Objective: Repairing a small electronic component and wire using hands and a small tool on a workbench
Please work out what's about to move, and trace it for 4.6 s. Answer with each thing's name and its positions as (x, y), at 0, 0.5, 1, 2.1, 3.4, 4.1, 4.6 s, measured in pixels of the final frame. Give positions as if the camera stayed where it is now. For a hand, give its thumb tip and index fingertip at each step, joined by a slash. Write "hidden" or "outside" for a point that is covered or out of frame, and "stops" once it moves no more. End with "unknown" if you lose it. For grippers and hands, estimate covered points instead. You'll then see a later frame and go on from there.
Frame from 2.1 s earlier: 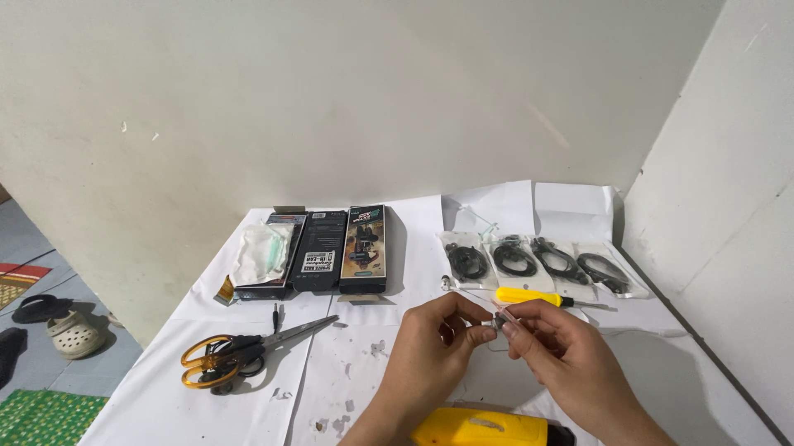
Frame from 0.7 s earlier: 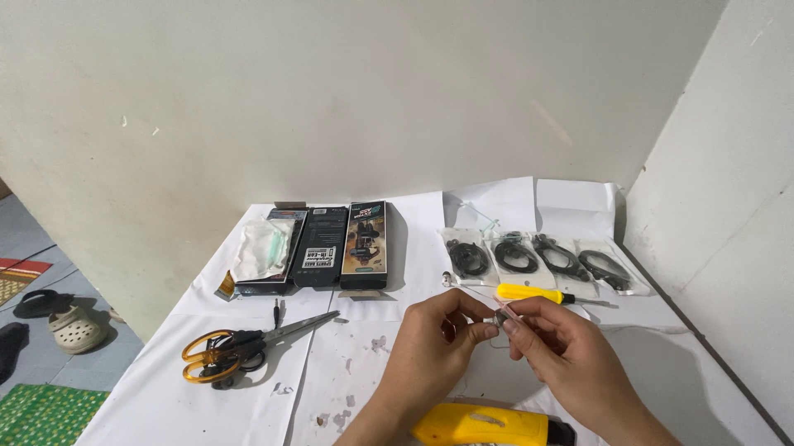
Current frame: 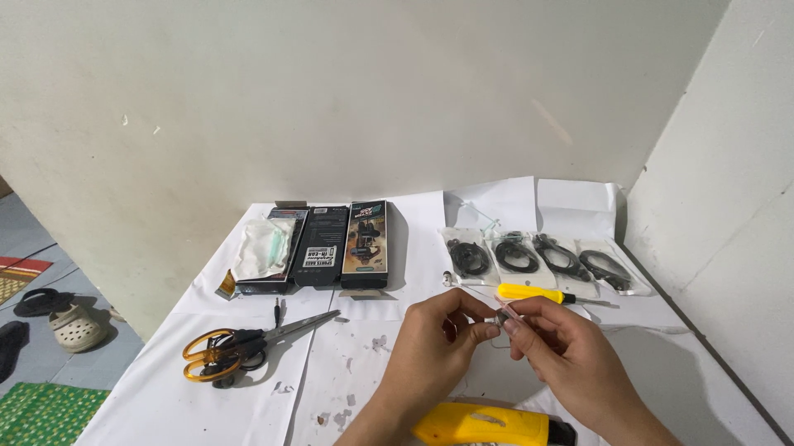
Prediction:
left hand: (498, 327)/(488, 326) (498, 328)/(488, 327) (498, 329)/(489, 326) (502, 329)/(490, 329) (493, 320)/(486, 317) stops
right hand: (511, 328)/(505, 319) (511, 328)/(504, 321) (511, 327)/(505, 319) (509, 328)/(501, 329) (520, 319)/(513, 346) (505, 330)/(498, 321) (514, 321)/(508, 312)

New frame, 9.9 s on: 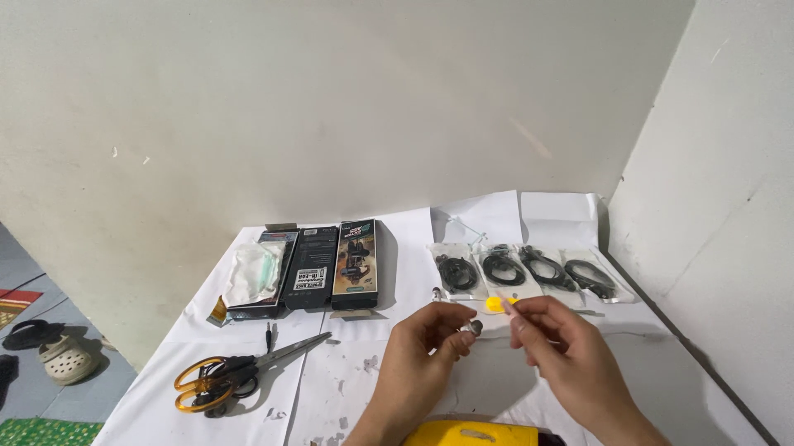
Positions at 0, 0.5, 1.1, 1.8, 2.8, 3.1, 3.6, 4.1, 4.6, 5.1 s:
white wired earphones: (473, 328) (443, 334) (434, 337) (466, 338) (465, 331) (474, 342) (473, 350) stops
small pink craft knife: (509, 307) (656, 268) (551, 313) (527, 352) (564, 322) (510, 352) (510, 350) (516, 344) stops
left hand: (470, 336)/(476, 318) (444, 330)/(440, 321) (421, 340)/(425, 336) (460, 329)/(465, 330) (456, 334)/(460, 300) (486, 364)/(465, 321) (483, 369)/(467, 339) (466, 360)/(462, 351) (455, 342)/(459, 326) (485, 368)/(478, 330)
right hand: (517, 324)/(508, 318) (630, 273)/(627, 289) (526, 321)/(558, 334) (501, 352)/(516, 362) (538, 315)/(520, 307) (484, 352)/(468, 332) (477, 355)/(474, 351) (479, 348)/(479, 348) (478, 352)/(477, 352) (482, 346)/(480, 350)

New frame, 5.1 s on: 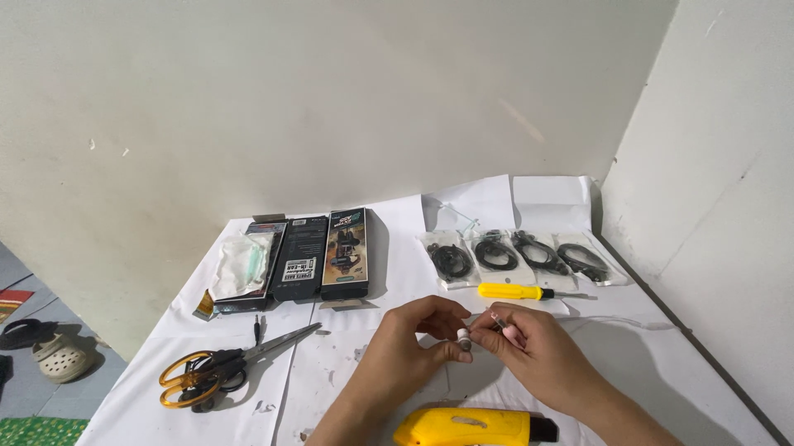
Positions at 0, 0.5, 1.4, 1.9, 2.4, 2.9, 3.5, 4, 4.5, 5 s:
white wired earphones: (464, 338) (468, 330) (467, 325) (469, 324) (471, 322) (468, 325) (472, 327) (473, 322) (479, 321) (480, 321)
small pink craft knife: (509, 331) (509, 325) (493, 328) (495, 327) (497, 322) (494, 324) (500, 317) (501, 315) (507, 315) (502, 323)
left hand: (475, 356)/(468, 317) (473, 338)/(474, 322) (463, 331)/(463, 320) (467, 329)/(457, 327) (471, 331)/(455, 328) (469, 332)/(456, 328) (475, 331)/(479, 319) (476, 333)/(468, 329) (474, 328)/(467, 324) (469, 320)/(463, 320)
right hand: (473, 333)/(471, 338) (477, 324)/(475, 330) (471, 336)/(475, 346) (476, 336)/(474, 337) (483, 327)/(485, 345) (482, 331)/(479, 349) (479, 323)/(500, 333) (480, 324)/(487, 330) (481, 326)/(492, 329) (476, 332)/(484, 324)

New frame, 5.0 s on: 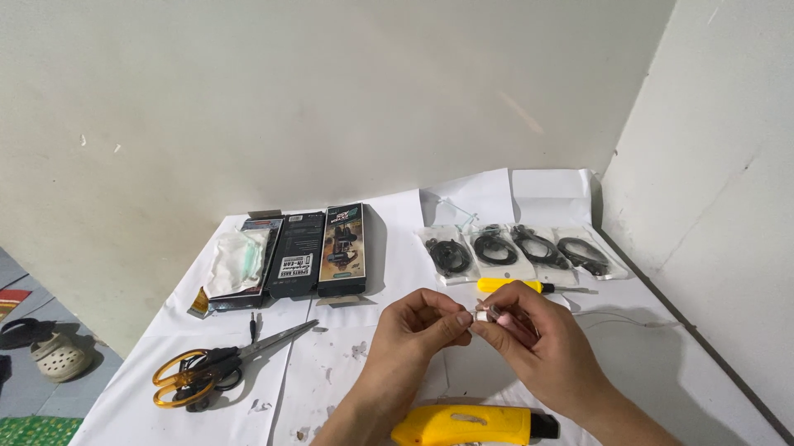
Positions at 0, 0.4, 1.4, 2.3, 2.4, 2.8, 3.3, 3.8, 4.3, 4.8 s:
white wired earphones: (481, 316) (482, 316) (476, 322) (478, 324) (477, 324) (477, 324) (476, 322) (474, 319) (471, 326) (473, 330)
left hand: (470, 316)/(463, 315) (470, 319)/(459, 309) (461, 326)/(453, 318) (463, 339)/(472, 332) (464, 339)/(473, 334) (456, 339)/(471, 325) (481, 328)/(460, 315) (467, 323)/(464, 309) (459, 338)/(470, 318) (454, 340)/(475, 327)
right hand: (477, 328)/(485, 319) (484, 326)/(489, 316) (476, 334)/(480, 319) (485, 328)/(472, 316) (487, 329)/(473, 314) (484, 326)/(471, 318) (481, 322)/(468, 322) (480, 316)/(468, 321) (475, 326)/(470, 333) (476, 329)/(476, 338)

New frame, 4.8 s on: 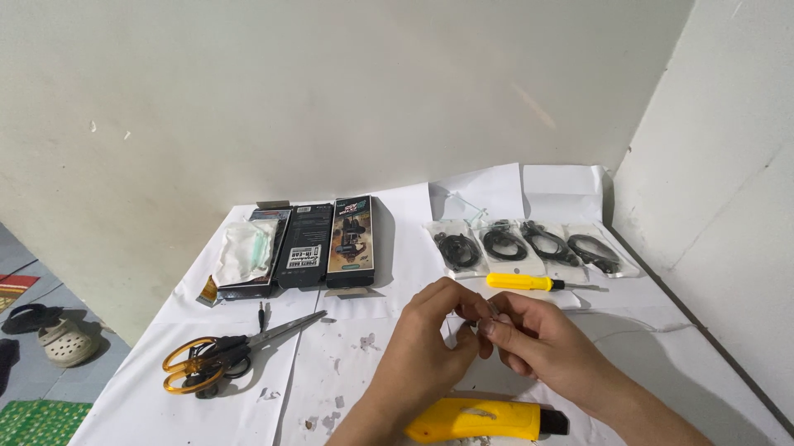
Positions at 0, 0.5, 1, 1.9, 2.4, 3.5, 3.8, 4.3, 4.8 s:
small pink craft knife: (500, 316) (506, 306) (508, 300) (506, 303) (507, 304) (508, 303) (500, 307) (503, 312) (505, 319)
left hand: (463, 333)/(485, 321) (459, 320)/(476, 308) (478, 312)/(471, 300) (472, 318)/(473, 310) (473, 320)/(471, 310) (486, 319)/(475, 308) (486, 319)/(473, 312) (487, 323)/(471, 314) (480, 330)/(472, 322)
right hand: (484, 323)/(484, 332) (485, 317)/(486, 315) (489, 310)/(493, 309) (487, 319)/(490, 315) (487, 318)/(489, 312) (489, 313)/(491, 309) (486, 317)/(481, 311) (484, 325)/(483, 317) (482, 333)/(493, 333)

